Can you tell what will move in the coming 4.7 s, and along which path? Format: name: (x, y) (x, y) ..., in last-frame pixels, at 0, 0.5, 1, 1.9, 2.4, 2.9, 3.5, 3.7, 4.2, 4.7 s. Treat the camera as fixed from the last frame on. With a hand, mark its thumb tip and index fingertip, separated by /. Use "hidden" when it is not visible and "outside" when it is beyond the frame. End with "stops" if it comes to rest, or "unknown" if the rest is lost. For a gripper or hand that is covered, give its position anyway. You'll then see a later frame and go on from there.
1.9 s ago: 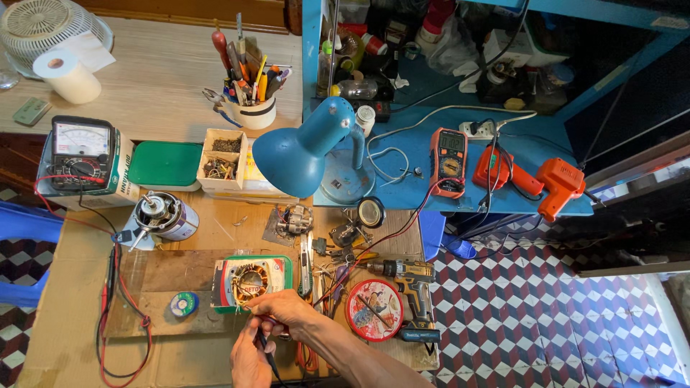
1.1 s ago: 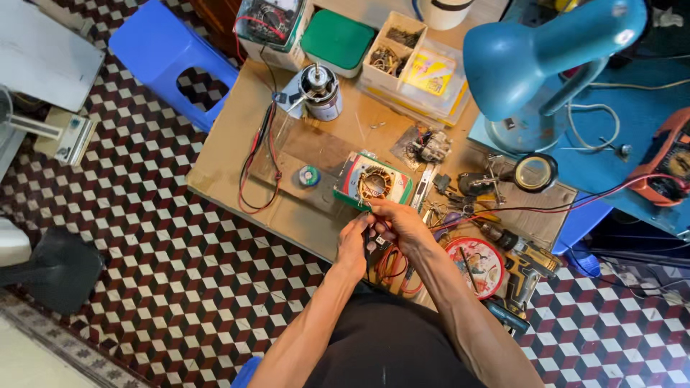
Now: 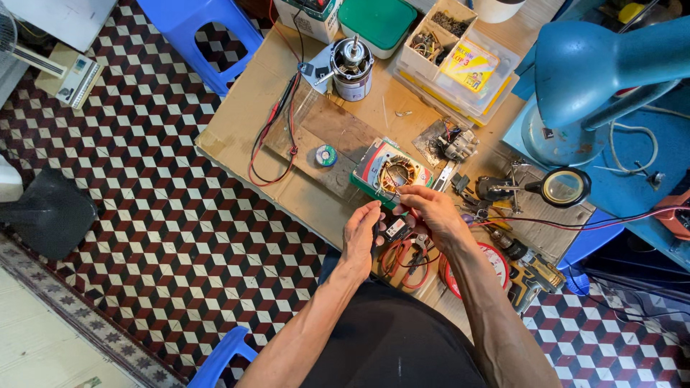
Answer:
red multimeter probe: (415, 214) (403, 210) stops

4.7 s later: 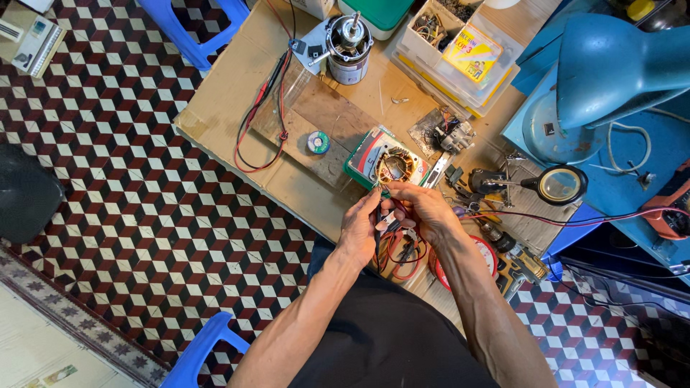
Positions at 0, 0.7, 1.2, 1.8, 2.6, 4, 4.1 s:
black multimeter probe: (377, 214) (357, 232) (343, 227) (344, 231) (342, 216) stops
red multimeter probe: (402, 205) (391, 218) (389, 224) (390, 232) (377, 229) stops
left hand: (375, 193)/(385, 195) (355, 193)/(362, 195) (345, 193)/(356, 192) (349, 195)/(359, 197) (366, 198)/(367, 201) (354, 200)/(366, 212) (352, 196)/(365, 213)
right hand: (397, 191)/(388, 186) (389, 197)/(378, 187) (389, 207)/(379, 197) (393, 216)/(383, 202) (381, 214)/(371, 200) (387, 217)/(375, 203) (387, 217)/(375, 203)

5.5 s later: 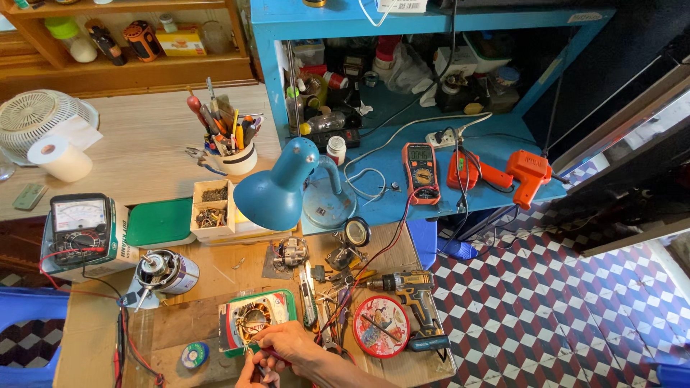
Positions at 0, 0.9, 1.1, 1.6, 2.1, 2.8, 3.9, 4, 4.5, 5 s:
black multimeter probe: (264, 374) (268, 378) (269, 378) (269, 377) (268, 377) (269, 373) (274, 352) (273, 353) (266, 352) (265, 354)
red multimeter probe: (275, 356) (276, 354) (275, 354) (276, 354) (276, 353) (276, 350) (279, 331) stops
left hand: (247, 348)/(261, 344) (246, 349)/(259, 343) (247, 348)/(259, 342) (247, 347)/(259, 338) (246, 347)/(258, 337) (249, 344)/(262, 338) (255, 333)/(264, 333) (255, 333)/(265, 333) (252, 331)/(257, 325) (250, 331)/(256, 324)
right hand: (265, 343)/(254, 339) (266, 342)/(254, 338) (265, 342)/(255, 338) (265, 341)/(255, 338) (265, 341)/(255, 338) (265, 338)/(257, 334) (268, 321)/(262, 318) (268, 321)/(261, 319) (268, 316)/(261, 312) (269, 316)/(263, 312)

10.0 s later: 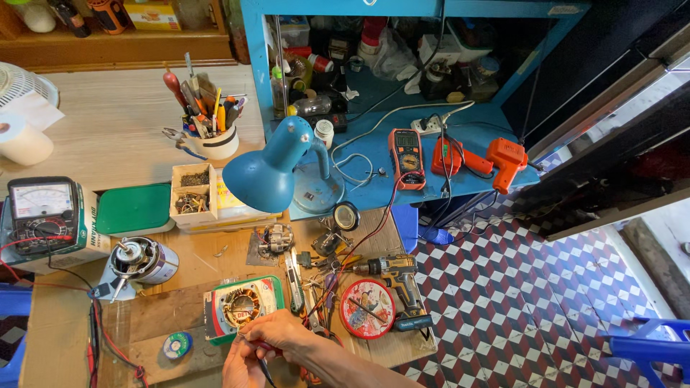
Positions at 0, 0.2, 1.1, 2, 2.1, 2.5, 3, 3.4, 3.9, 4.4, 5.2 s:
black multimeter probe: (262, 366) (263, 367) (260, 366) (258, 346) (259, 347) (258, 348) (259, 348) (257, 347) (217, 373) (202, 339) (212, 338)
red multimeter probe: (268, 347) (269, 347) (267, 347) (261, 330) (261, 331) (266, 332) (271, 330) (272, 330) (273, 328) (250, 324) (251, 319)
left hand: (248, 338)/(248, 324) (249, 338)/(249, 323) (246, 339)/(248, 324) (242, 321)/(245, 315) (242, 323)/(245, 316) (241, 321)/(247, 316) (239, 322)/(244, 317) (237, 322)/(244, 317) (209, 339)/(217, 339) (218, 323)/(229, 333) (223, 326)/(225, 327)
right hand: (251, 335)/(243, 333) (251, 335)/(243, 333) (252, 335)/(242, 334) (249, 321)/(240, 319) (250, 321)/(240, 319) (253, 322)/(243, 319) (256, 319)/(249, 316) (257, 317)/(250, 315) (257, 311)/(250, 310) (240, 323)/(239, 318) (240, 321)/(241, 324)

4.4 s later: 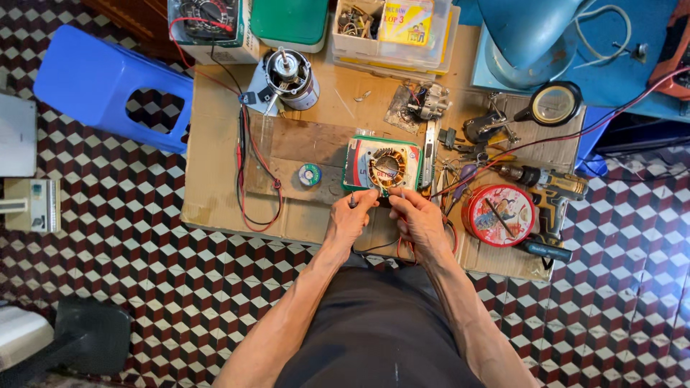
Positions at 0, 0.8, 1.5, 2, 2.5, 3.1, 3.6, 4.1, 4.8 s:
black multimeter probe: (354, 202) (364, 204) (363, 196) (357, 193) (356, 222) (356, 223) (371, 230) stops
red multimeter probe: (403, 205) (406, 200) (411, 201) (423, 204) (435, 209) (427, 218) (413, 235) stops
right hand: (395, 200)/(389, 193) (394, 198)/(392, 200) (399, 196)/(403, 193) (412, 196)/(415, 194) (363, 243)/(369, 245) (420, 219)/(413, 207) (411, 216)/(407, 205) (412, 216)/(407, 205) (413, 211)/(407, 202)

